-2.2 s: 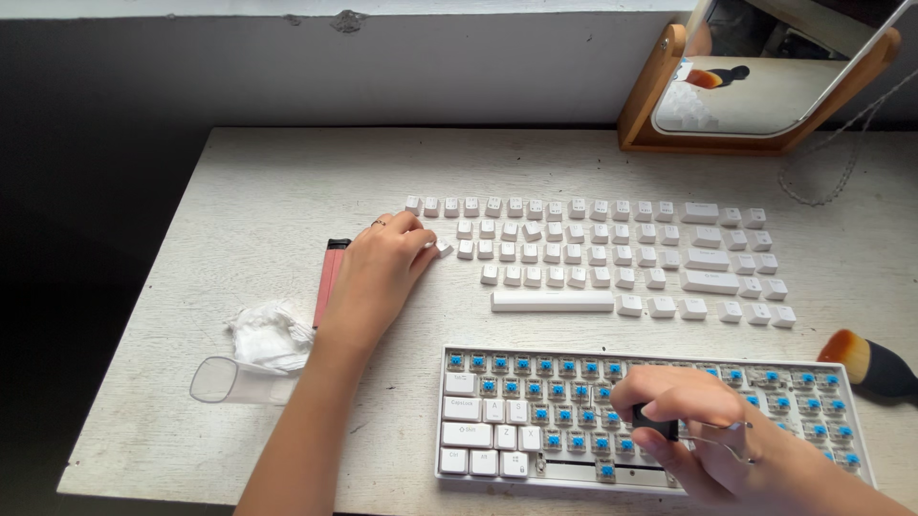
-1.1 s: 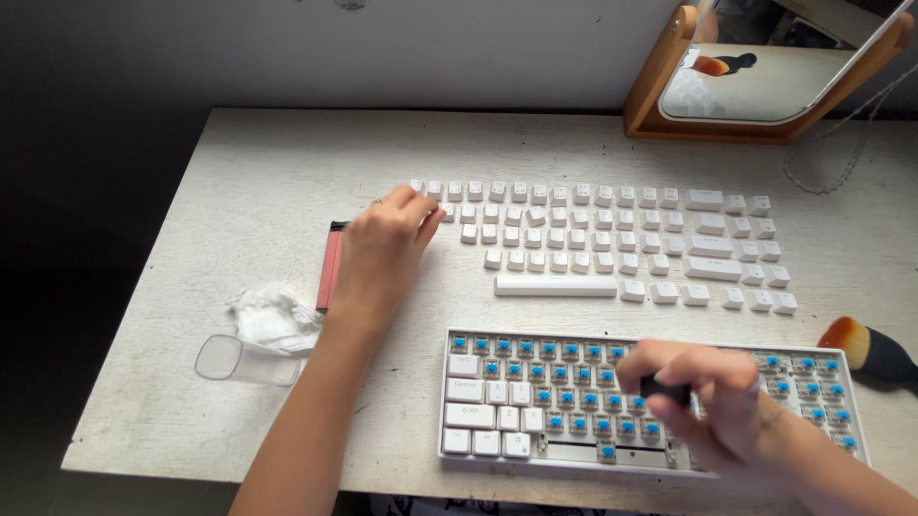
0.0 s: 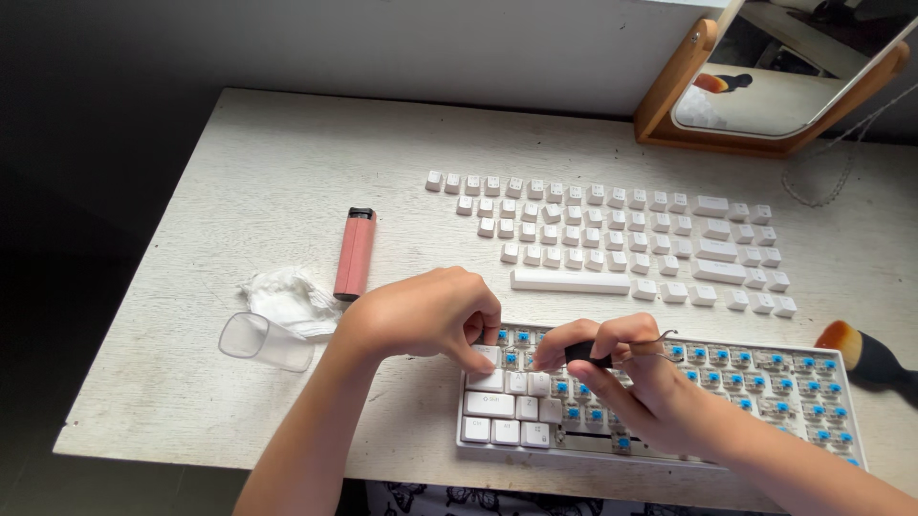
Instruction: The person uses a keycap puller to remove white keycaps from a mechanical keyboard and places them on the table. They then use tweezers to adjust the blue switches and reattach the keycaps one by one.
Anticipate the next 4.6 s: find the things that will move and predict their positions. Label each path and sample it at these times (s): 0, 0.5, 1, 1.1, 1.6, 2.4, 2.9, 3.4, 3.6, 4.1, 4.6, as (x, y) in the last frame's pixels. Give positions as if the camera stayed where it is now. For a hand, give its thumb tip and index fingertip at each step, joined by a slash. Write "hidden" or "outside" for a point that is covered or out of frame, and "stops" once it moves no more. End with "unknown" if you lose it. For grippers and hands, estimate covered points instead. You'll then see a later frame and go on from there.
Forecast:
black-handled keycap puller: (588, 354) (591, 350) (576, 353) (573, 353) (567, 346) (682, 300) (756, 325) (770, 330) (760, 335) (588, 362) (565, 378)
white Tab keycap: (486, 357) (483, 363) (476, 364) (471, 369) (458, 359) (408, 219) (402, 196) (413, 207) (424, 217) stops
left hand: (479, 373)/(469, 349) (475, 377)/(460, 356) (476, 390)/(463, 366) (475, 389)/(458, 366) (466, 376)/(445, 355) (412, 216)/(414, 207) (411, 209)/(391, 165) (410, 213)/(387, 165) (440, 270)/(428, 253) (490, 398)/(491, 371) (487, 399)/(489, 380)
right hand: (576, 368)/(602, 355) (577, 361)/(602, 351) (558, 368)/(588, 355) (553, 366)/(582, 353) (546, 361)/(573, 347) (661, 308)/(675, 297) (753, 331)/(771, 317) (781, 333)/(789, 318) (771, 338)/(777, 323) (558, 386)/(575, 369) (532, 403)/(537, 346)

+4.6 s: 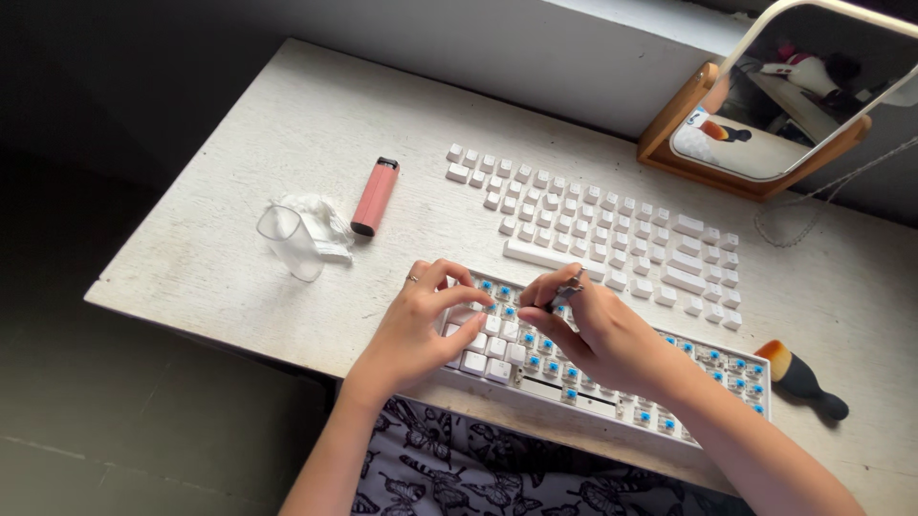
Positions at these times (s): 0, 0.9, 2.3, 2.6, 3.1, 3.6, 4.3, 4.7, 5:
black-handled keycap puller: (556, 300) (545, 272) (526, 302) (530, 295) (542, 284) (610, 237) (840, 364) (711, 338) (722, 325)
small white keycap: (511, 330) (511, 330) hidden hidden (520, 321) (522, 327) (474, 196) (482, 192) (481, 196)
left hand: (483, 324)/(487, 311) (501, 344)/(504, 312) (508, 347)/(505, 316) (516, 337)/(518, 319) (514, 343)/(508, 320) (521, 341)/(507, 300) (476, 206)/(474, 194) (476, 199)/(480, 190) (477, 204)/(481, 190)
right hand: (523, 320)/(540, 267) (525, 282)/(533, 283) (507, 332)/(523, 313) (508, 327)/(522, 308) (518, 309)/(536, 295) (573, 247)/(586, 248) (799, 373)/(828, 348) (687, 367)/(699, 346) (694, 355)/(708, 327)

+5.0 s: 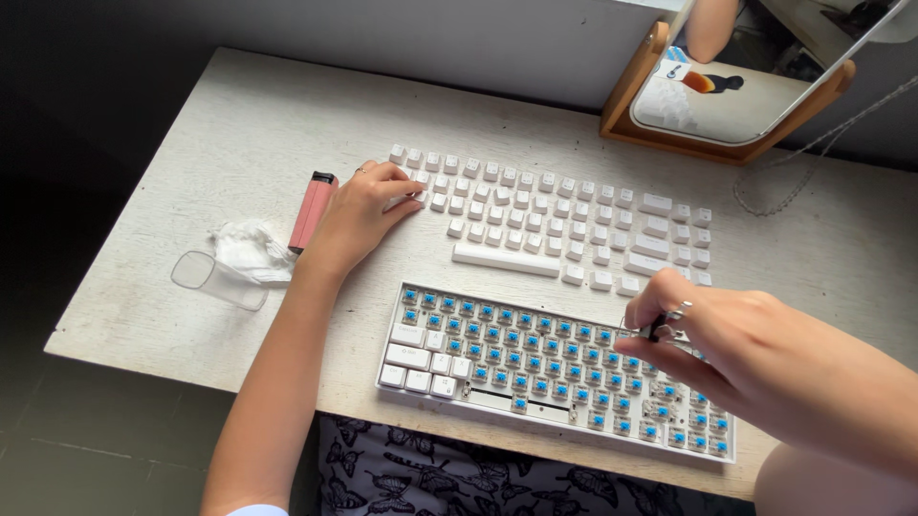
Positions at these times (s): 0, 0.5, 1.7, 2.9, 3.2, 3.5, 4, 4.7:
black-handled keycap puller: (658, 327) (662, 331) (449, 341) (467, 269) (458, 279) (466, 287) (513, 253) (628, 262)
small white keycap: (433, 340) (433, 340) (433, 340) (433, 340) (428, 335) (433, 336) (456, 337) (384, 197)
left hand: (418, 205)/(422, 189) (418, 211)/(420, 187) (432, 368)/(430, 332) (431, 344)/(418, 331) (433, 347)/(413, 333) (443, 363)/(415, 331) (450, 357)/(435, 325) (384, 209)/(386, 184)
right hand: (628, 363)/(646, 330) (637, 366)/(648, 330) (440, 361)/(438, 340) (449, 274)/(457, 274) (435, 295)/(447, 289) (438, 308)/(450, 302) (491, 263)/(504, 250) (588, 289)/(598, 277)

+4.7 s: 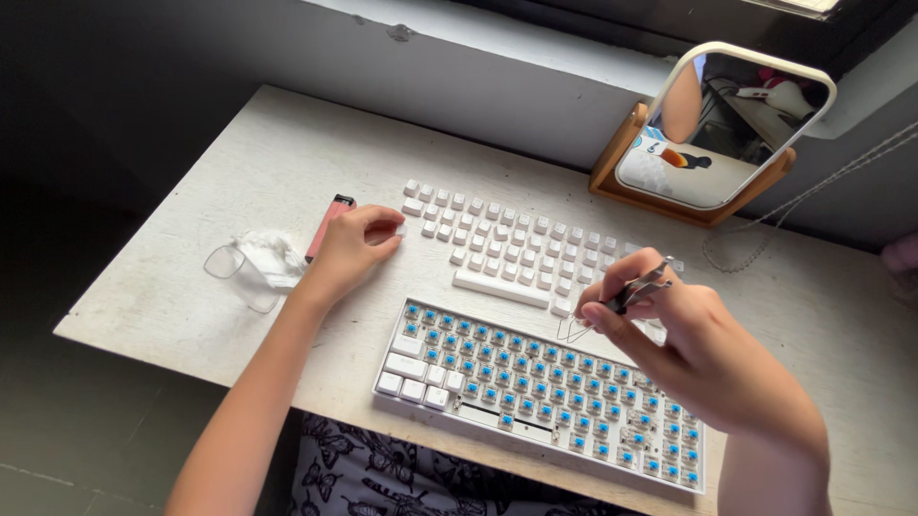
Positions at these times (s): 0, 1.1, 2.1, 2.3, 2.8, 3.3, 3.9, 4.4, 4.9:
black-handled keycap puller: (625, 298) (599, 317) (491, 324) (498, 318) (518, 303) (530, 296) (552, 295) (572, 342) (561, 346)
small white keycap: (400, 229) (415, 229) stops
white Caps Lock keycap: (406, 344) (406, 344) (389, 349) (389, 348) (390, 346) (391, 344) (396, 266) (400, 212) (404, 205)
left hand: (400, 239)/(404, 217) (410, 236)/(406, 230) (408, 374)/(414, 354) (416, 364)/(410, 345) (418, 350)/(412, 337) (401, 364)/(404, 348) (393, 232)/(393, 212) (389, 223)/(401, 195) (395, 216)/(405, 186)
right hand: (591, 318)/(598, 310) (566, 339)/(589, 342) (473, 340)/(491, 323) (479, 334)/(495, 315) (500, 313)/(522, 302) (516, 303)/(535, 289) (539, 302)/(561, 291) (553, 368)/(550, 336) (547, 371)/(536, 345)

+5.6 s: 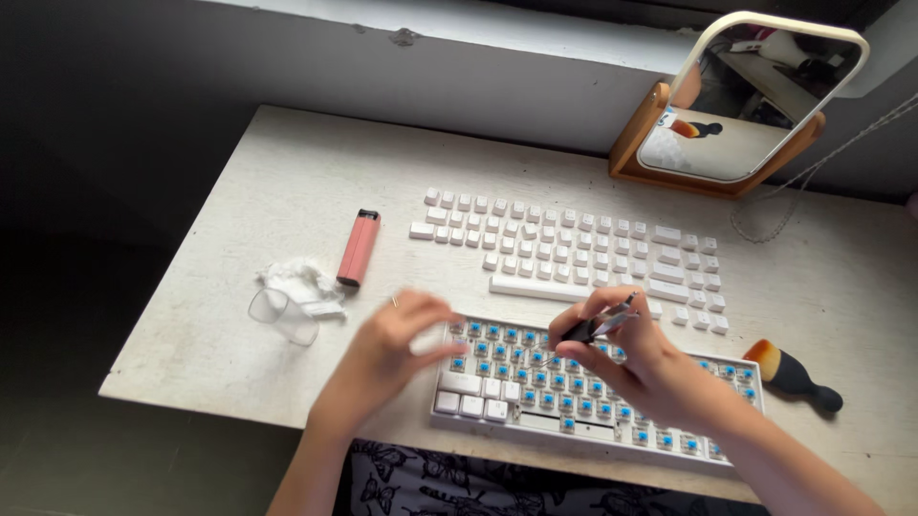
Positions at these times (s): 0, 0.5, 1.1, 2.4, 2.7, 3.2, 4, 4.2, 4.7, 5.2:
black-handled keycap puller: (585, 331) (587, 357) (548, 370) (543, 317) (549, 318) (579, 321) (614, 328) (616, 329) (541, 357) (519, 369)
small white keycap: (511, 391) (511, 391) (511, 391) (506, 375) (509, 374) (469, 332) (474, 247) stops
left hand: (465, 352)/(459, 326) (513, 418)/(499, 383) (518, 415)/(500, 368) (518, 383)/(506, 362) (513, 394)/(517, 361) (468, 347)/(464, 327) (467, 256)/(471, 240) (468, 261)/(471, 237) (498, 408)/(498, 357) (494, 407)/(493, 366)
right hand: (570, 354)/(584, 319) (573, 365)/(589, 346) (531, 385)/(556, 338) (525, 325)/(542, 316) (530, 331)/(544, 317) (557, 342)/(566, 325) (607, 338)/(604, 324) (609, 339)/(614, 322) (518, 374)/(557, 325) (501, 389)/(517, 361)

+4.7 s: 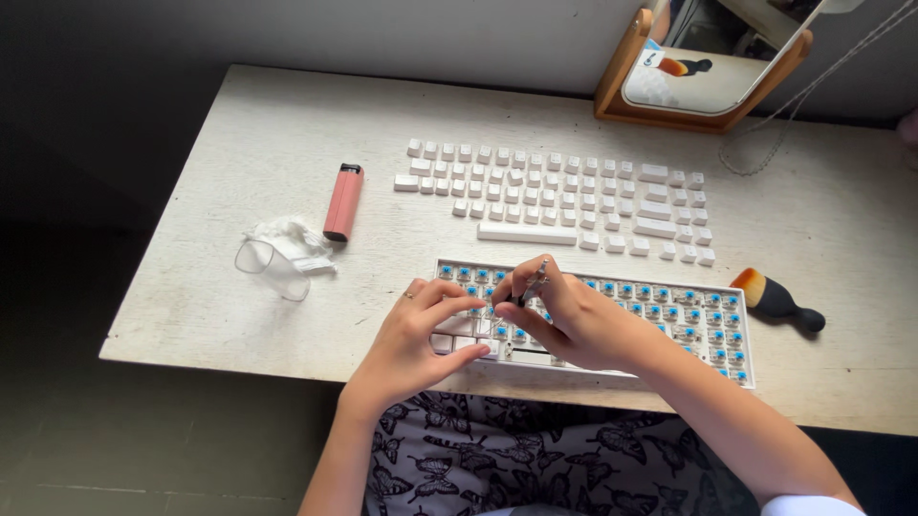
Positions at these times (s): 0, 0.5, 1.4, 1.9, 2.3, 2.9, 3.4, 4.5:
black-handled keycap puller: (522, 295) (504, 313) (521, 261) (566, 251) (595, 253) (600, 280) (592, 286) (521, 281)
small white keycap: (483, 328) (483, 328) (487, 324) (485, 327) (477, 309) (440, 194) (438, 197) (437, 207)
left hand: (485, 352)/(483, 304) (482, 353)/(479, 313) (482, 339)/(479, 312) (486, 345)/(482, 310) (474, 320)/(466, 306) (433, 207)/(432, 192) (435, 210)/(431, 191) (453, 339)/(447, 316)
right hand: (502, 317)/(534, 258) (486, 333)/(500, 305) (503, 269)/(519, 265) (557, 251)/(572, 241) (584, 260)/(599, 251) (582, 292)/(600, 280) (577, 297)/(596, 284) (496, 299)/(520, 278)

